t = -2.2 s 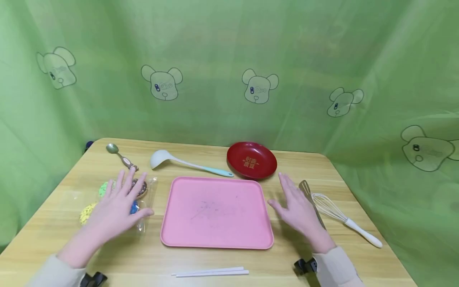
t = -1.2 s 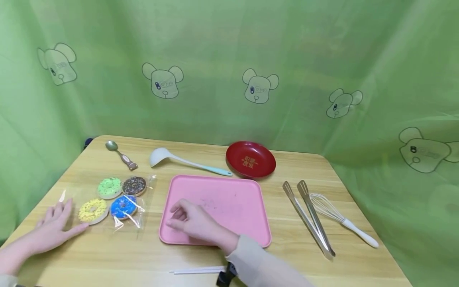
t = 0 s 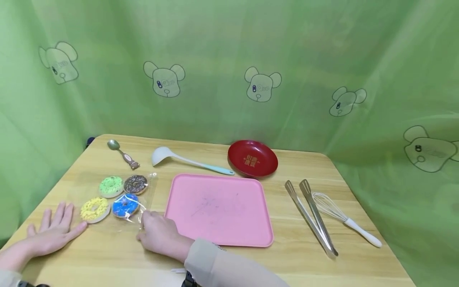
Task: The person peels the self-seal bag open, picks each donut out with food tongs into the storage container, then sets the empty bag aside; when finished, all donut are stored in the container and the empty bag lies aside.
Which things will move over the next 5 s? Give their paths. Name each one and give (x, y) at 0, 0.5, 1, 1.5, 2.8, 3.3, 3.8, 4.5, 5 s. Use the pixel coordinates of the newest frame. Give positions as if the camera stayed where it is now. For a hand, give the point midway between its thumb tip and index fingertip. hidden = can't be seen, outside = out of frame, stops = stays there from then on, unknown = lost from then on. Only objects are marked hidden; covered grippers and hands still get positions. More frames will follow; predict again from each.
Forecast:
right hand: (153, 230) (155, 227) (158, 225) (166, 225) (156, 221) (171, 219) (166, 214) (167, 206) (170, 203)

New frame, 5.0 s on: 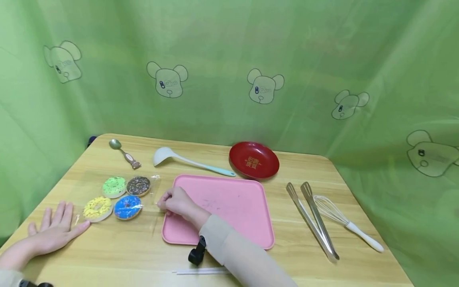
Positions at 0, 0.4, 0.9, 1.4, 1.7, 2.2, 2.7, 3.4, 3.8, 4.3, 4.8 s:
left hand: (91, 210) (91, 211) (91, 210) (91, 211) (91, 211) (90, 211) (90, 211) (91, 210) (109, 199) (123, 196) (124, 193)
right hand: (171, 204) (161, 197) (168, 194) (173, 197) (171, 194) (168, 188) (179, 187) (183, 186) (195, 188) (225, 195) (266, 204)

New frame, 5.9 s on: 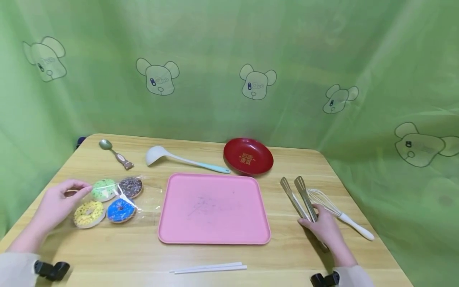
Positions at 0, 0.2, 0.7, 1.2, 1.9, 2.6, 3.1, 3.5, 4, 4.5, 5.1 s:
metal food tongs: (307, 211) (304, 209) (290, 202) (243, 198) (184, 203) (178, 201) (174, 199) (166, 199) (164, 200) (175, 202) (193, 208)
chocolate sprinkled donut: (131, 187) (131, 187) (131, 187) (131, 187) (131, 187) (131, 187) (131, 187) (128, 187) (131, 188) (135, 190) (151, 192)
right hand: (317, 210) (314, 208) (299, 203) (255, 200) (199, 205) (192, 203) (190, 200) (183, 201) (186, 203) (193, 204) (212, 210)

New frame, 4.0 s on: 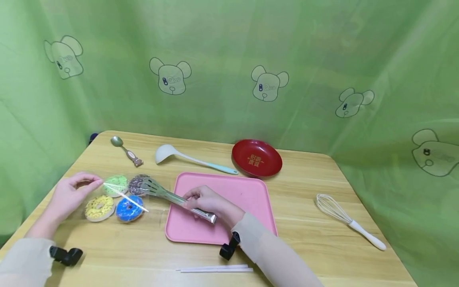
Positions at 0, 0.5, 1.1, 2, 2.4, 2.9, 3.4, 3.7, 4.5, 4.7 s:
metal food tongs: (172, 199) (183, 201) (201, 208) (263, 214) (279, 219) (287, 218) (284, 205) (259, 203) (196, 209) (189, 207)
chocolate sprinkled donut: (141, 185) (145, 187) (160, 190) (227, 186) (244, 188) stops
right hand: (194, 202) (201, 204) (220, 210) (281, 219) (295, 222) (303, 223) (298, 213) (275, 209) (213, 211) (205, 210)

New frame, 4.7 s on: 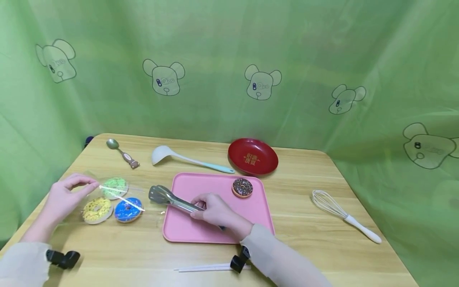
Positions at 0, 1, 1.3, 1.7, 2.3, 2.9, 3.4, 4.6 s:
metal food tongs: (186, 207) (164, 213) (164, 216) (169, 212) (202, 214) (241, 212) (272, 224) (294, 228)
blue frosted donut: (128, 210) (123, 213) (119, 216) (123, 207) (158, 204) (200, 197) (229, 206) (244, 213)
right hand: (202, 210) (186, 215) (186, 217) (193, 214) (222, 215) (259, 215) (291, 228) (313, 232)

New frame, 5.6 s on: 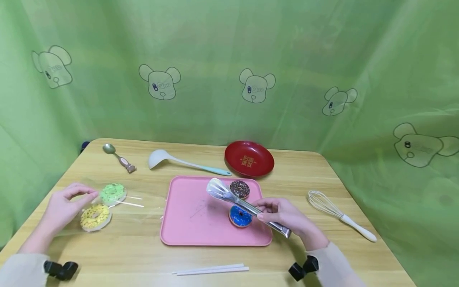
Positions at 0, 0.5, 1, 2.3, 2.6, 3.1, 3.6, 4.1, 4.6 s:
metal food tongs: (247, 207) (214, 209) (188, 209) (148, 198) (146, 197) (155, 198) (170, 203) (197, 206) (225, 205)
green frosted donut: (113, 195) (113, 195) (113, 195) (108, 192) (107, 193) (113, 189) (124, 193) (150, 194) (182, 191)
right hand: (266, 210) (233, 210) (206, 210) (167, 199) (166, 199) (175, 199) (190, 205) (214, 207) (241, 207)

